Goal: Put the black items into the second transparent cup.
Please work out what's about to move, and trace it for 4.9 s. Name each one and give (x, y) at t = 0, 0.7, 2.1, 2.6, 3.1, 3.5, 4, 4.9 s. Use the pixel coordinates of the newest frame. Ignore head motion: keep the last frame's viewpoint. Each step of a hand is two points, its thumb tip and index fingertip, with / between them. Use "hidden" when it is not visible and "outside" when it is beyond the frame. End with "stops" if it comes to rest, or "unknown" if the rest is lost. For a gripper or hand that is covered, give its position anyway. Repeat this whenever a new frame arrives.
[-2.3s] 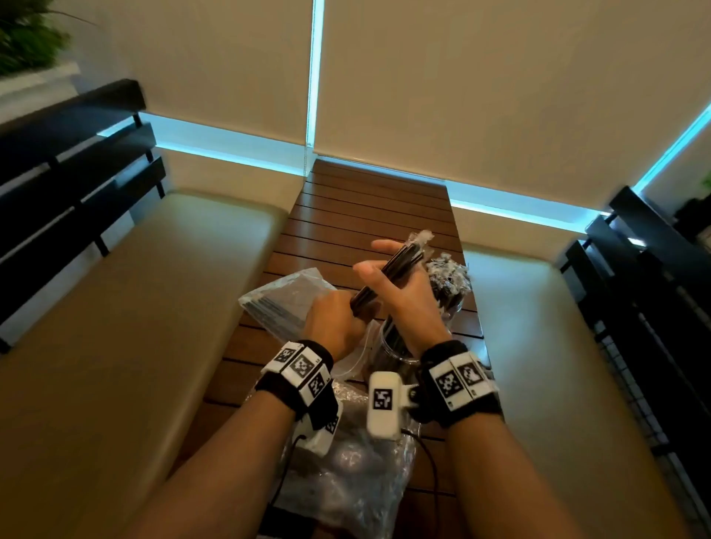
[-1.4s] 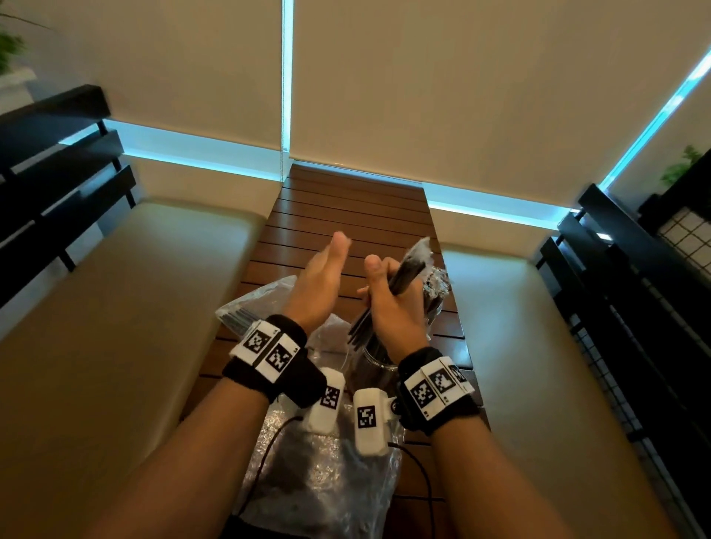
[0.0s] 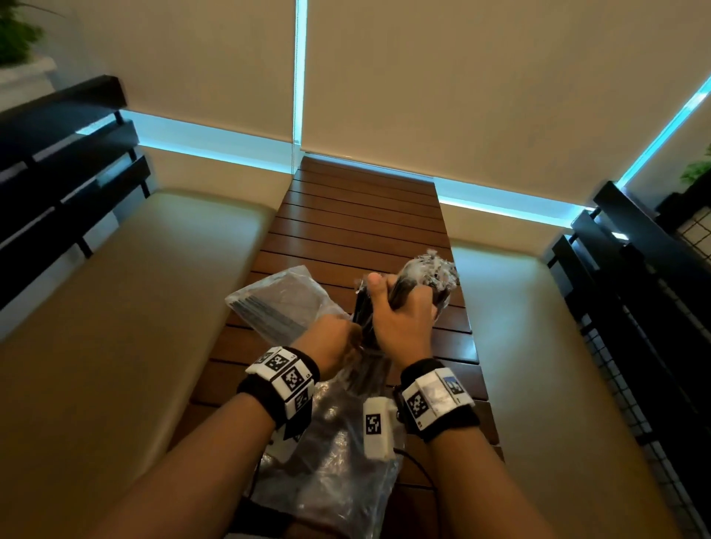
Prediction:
bundle of wrapped black straws: (278, 318) (278, 318) (278, 318) (267, 312) (259, 307) (253, 303) (285, 312) (263, 254)
clear plastic zip bag: (287, 307) (287, 307) (271, 286) (275, 312) (294, 328) (287, 287) (274, 292) (256, 310)
transparent cup holding black straws: (367, 361) (356, 387) (341, 364) stops
left hand: (356, 345)/(360, 345) (355, 364)/(357, 363) (283, 307)/(294, 279) (267, 321)/(287, 291) (285, 332)/(302, 340) (282, 327)/(294, 320) (289, 322)/(295, 307) (323, 265)/(332, 283)
right hand: (375, 269)/(375, 297) (354, 285)/(354, 265) (301, 329)/(294, 336) (275, 326)/(279, 310) (283, 358)/(280, 361) (293, 323)/(296, 335) (334, 320)/(352, 320) (316, 294)/(325, 288)

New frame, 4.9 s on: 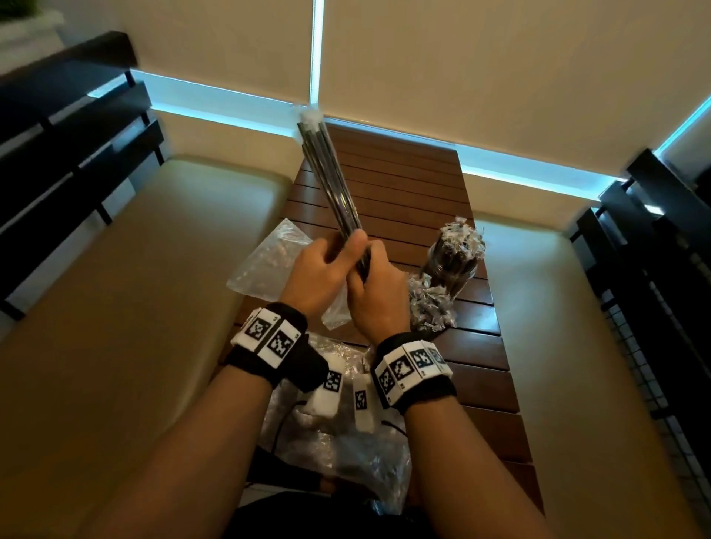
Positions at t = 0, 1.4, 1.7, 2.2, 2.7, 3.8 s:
bundle of wrapped black straws: (337, 194) (432, 248) (452, 267) (437, 285) (404, 303) hidden
transparent cup holding black straws: (420, 320) (420, 320) (420, 320) (398, 350) (395, 343) (402, 352)
left hand: (359, 227)/(364, 248) (370, 304)/(366, 292) (390, 315)/(379, 315) (387, 321)/(389, 331) (380, 311)/(382, 327) (418, 276)/(407, 266)
right hand: (347, 259)/(356, 252) (491, 163)/(477, 188) (522, 192)/(504, 223) (471, 205)/(462, 233) (389, 271)/(404, 272) (423, 279)/(411, 271)

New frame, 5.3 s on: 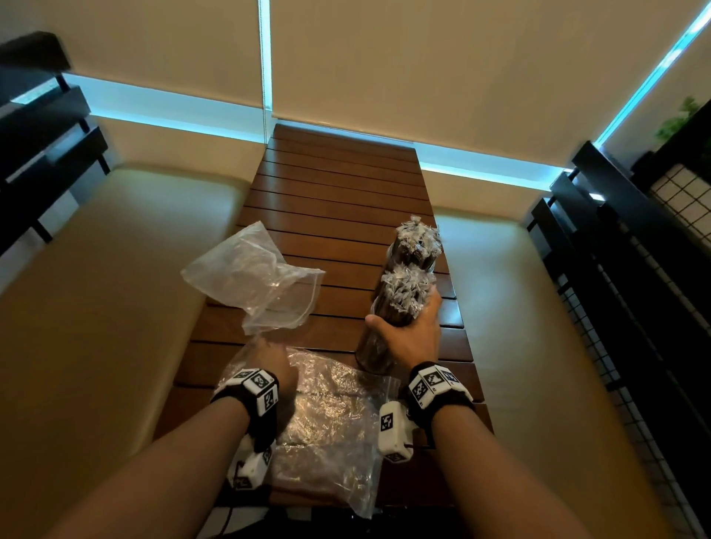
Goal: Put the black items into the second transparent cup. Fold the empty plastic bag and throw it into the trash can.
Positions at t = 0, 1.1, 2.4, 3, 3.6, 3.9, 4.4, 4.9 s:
large clear plastic zip bag: (320, 422) (267, 368) (266, 337) (261, 348) (266, 366) (267, 363) stops
left hand: (295, 366)/(280, 360) (276, 271)/(277, 280) (260, 426)/(265, 388) (271, 417)/(265, 413) (218, 406)/(224, 391) (250, 419)/(250, 402) (220, 415)/(235, 396) (236, 410)/(239, 403)
right hand: (369, 316)/(429, 282) (312, 309)/(325, 264) (272, 411)/(275, 382) (277, 416)/(281, 415) (288, 424)/(297, 389) (288, 437)/(291, 421) (290, 422)/(299, 408) (273, 455)/(276, 437)

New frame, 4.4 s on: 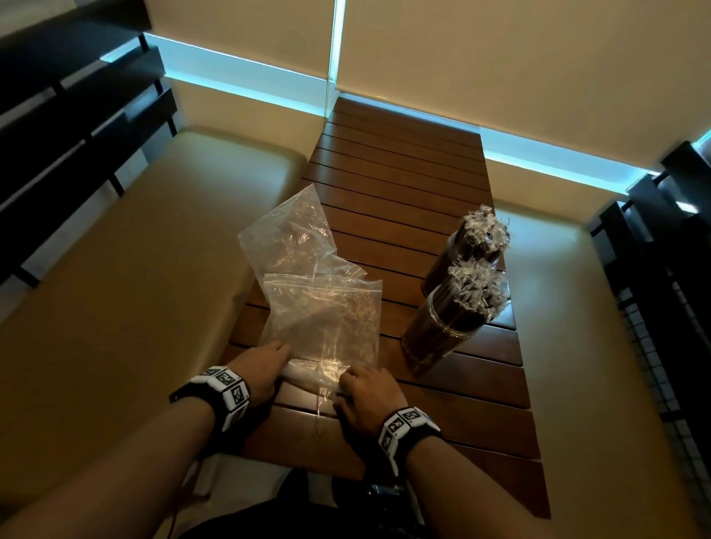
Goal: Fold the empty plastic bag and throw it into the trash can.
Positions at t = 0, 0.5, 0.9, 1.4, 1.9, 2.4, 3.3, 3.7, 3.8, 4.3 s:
large clear plastic zip bag: (322, 333) (321, 334) (324, 332) (323, 337) (316, 342) (312, 340) (318, 347) (322, 355) stops
left hand: (270, 378)/(284, 362) (284, 375)/(287, 369) (291, 367)/(280, 373) (280, 382)/(285, 367) (270, 419)/(273, 400) (257, 422)/(266, 405) (256, 415)/(272, 393) (267, 387)/(286, 363) (267, 387)/(286, 361) (284, 395)/(293, 373)
right hand: (335, 396)/(344, 384) (316, 424)/(319, 407) (342, 375)/(338, 366) (336, 416)/(342, 405) (316, 420)/(335, 408) (329, 412)/(335, 404) (340, 401)/(338, 381) (354, 386)/(347, 370) (358, 382)/(353, 369) (356, 401)/(350, 378)

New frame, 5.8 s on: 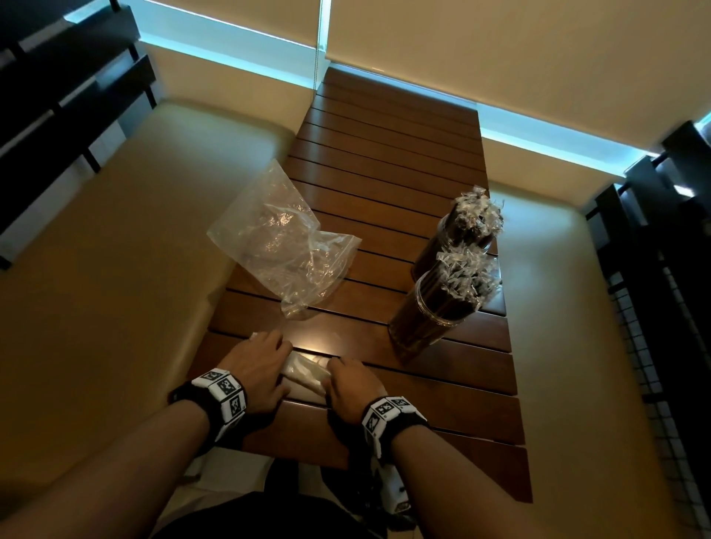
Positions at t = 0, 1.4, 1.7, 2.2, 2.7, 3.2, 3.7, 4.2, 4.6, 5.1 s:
clear plastic zip bag: (281, 241) (281, 241) (281, 241) (280, 234) (307, 301) (305, 317) (283, 240) (305, 306) (313, 304) (316, 308)
large clear plastic zip bag: (307, 370) (328, 300) (338, 314) (353, 308) (352, 314) (352, 321) (351, 328) hidden hidden hidden
left hand: (291, 384)/(285, 358) (325, 318)/(334, 286) (324, 323)/(345, 274) (322, 321)/(324, 303) (283, 291)/(283, 293) (268, 271)/(263, 271) (292, 292)/(304, 271) (285, 362)/(306, 341) (275, 325)/(264, 340) (260, 325)/(260, 331)
right hand: (324, 376)/(330, 372) (332, 300)/(322, 306) (348, 260)/(318, 286) (366, 281)/(357, 303) (337, 357)/(341, 356) (342, 358)/(351, 358) (343, 322)/(355, 293) (343, 364)/(345, 364) (348, 340)/(347, 352) (339, 349)/(341, 362)

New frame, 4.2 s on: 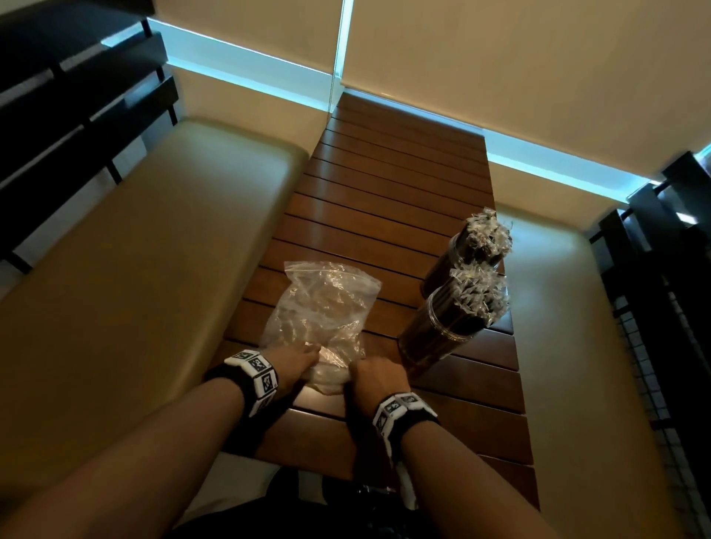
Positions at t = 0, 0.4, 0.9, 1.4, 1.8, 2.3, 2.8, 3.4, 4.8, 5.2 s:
clear plastic zip bag: (322, 317) (328, 316) (330, 322) (318, 338) (315, 335) (331, 322) (330, 316) (336, 329) (334, 349) (336, 348)
left hand: (298, 371)/(319, 352) (289, 335)/(278, 349) (274, 335)/(274, 341) (301, 304)/(272, 275) (270, 274)/(265, 265) (275, 367)/(287, 353) (273, 339)/(281, 342) (288, 342)/(301, 328) (292, 347)/(309, 334) (307, 363)/(312, 350)
right hand: (355, 375)/(356, 376) (359, 352)/(358, 364) (351, 360)/(352, 374) (352, 381)/(340, 372) (355, 395)/(346, 385) (348, 371)/(361, 356) (358, 377)/(362, 372) (365, 362)/(362, 346) (363, 369)/(355, 354) (363, 379)/(359, 360)

